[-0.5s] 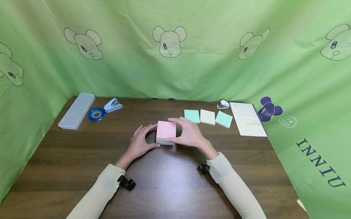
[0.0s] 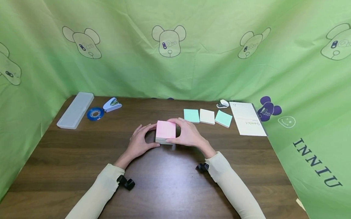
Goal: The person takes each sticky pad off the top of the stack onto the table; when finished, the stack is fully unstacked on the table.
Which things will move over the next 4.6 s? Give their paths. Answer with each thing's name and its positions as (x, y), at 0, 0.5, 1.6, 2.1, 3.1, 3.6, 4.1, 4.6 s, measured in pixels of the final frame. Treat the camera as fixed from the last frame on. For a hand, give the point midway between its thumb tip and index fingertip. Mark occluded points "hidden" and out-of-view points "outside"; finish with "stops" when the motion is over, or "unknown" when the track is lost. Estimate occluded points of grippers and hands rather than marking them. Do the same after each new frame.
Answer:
pink sticky pad: (166, 130) (167, 129) (176, 125) (187, 123) (192, 129) stops
right hand: (169, 132) (170, 132) (178, 127) (190, 125) (195, 131) stops

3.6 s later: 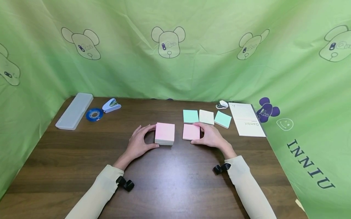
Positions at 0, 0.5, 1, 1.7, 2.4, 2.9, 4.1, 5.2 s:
pink sticky pad: (165, 131) (165, 131) (165, 131) (165, 131) (165, 131) (165, 131) (165, 131) (172, 129)
right hand: (195, 134) (194, 134) (194, 134) (189, 132) (178, 132) (172, 133) (166, 134) (172, 131)

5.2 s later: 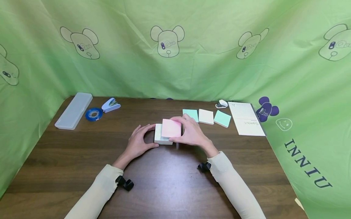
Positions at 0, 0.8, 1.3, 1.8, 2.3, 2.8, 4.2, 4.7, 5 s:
pink sticky pad: (171, 128) (187, 129) (198, 129) (205, 130) (209, 133) (207, 133) (207, 130) stops
right hand: (172, 131) (188, 132) (199, 132) (207, 132) (211, 134) (208, 135) (204, 133) (197, 132) (193, 130)

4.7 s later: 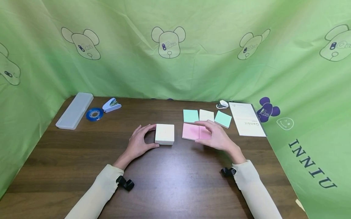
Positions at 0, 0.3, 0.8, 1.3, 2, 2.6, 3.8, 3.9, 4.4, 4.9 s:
pale yellow sticky pad: (165, 133) (165, 133) (165, 133) (165, 133) (165, 133) (165, 132) (167, 130) (169, 129) (176, 126) (184, 129)
right hand: (198, 133) (193, 131) (182, 131) (173, 134) (168, 133) (167, 134) (170, 132) (171, 131) (179, 129) (187, 132)

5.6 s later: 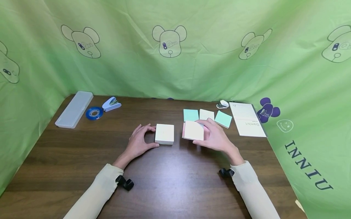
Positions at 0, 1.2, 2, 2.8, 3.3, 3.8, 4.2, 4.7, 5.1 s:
pale yellow sticky pad: (194, 131) (219, 132) (226, 136) stops
right hand: (197, 134) (223, 134) (230, 138) (227, 137) (218, 135) (209, 133) (198, 133) (188, 132) (178, 132)

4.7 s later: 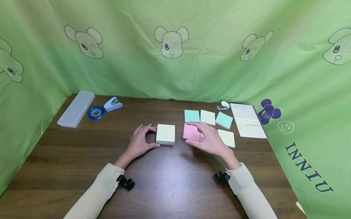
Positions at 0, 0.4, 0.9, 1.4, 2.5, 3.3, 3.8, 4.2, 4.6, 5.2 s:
pale yellow sticky pad: (166, 133) (166, 133) (166, 133) (166, 132) (167, 131) (176, 133) (182, 136) (186, 140) (187, 144) (190, 149)
right hand: (189, 133) (179, 133) (171, 132) (169, 134) (171, 134) (179, 134) (185, 138) (189, 143) (190, 147) (193, 152)

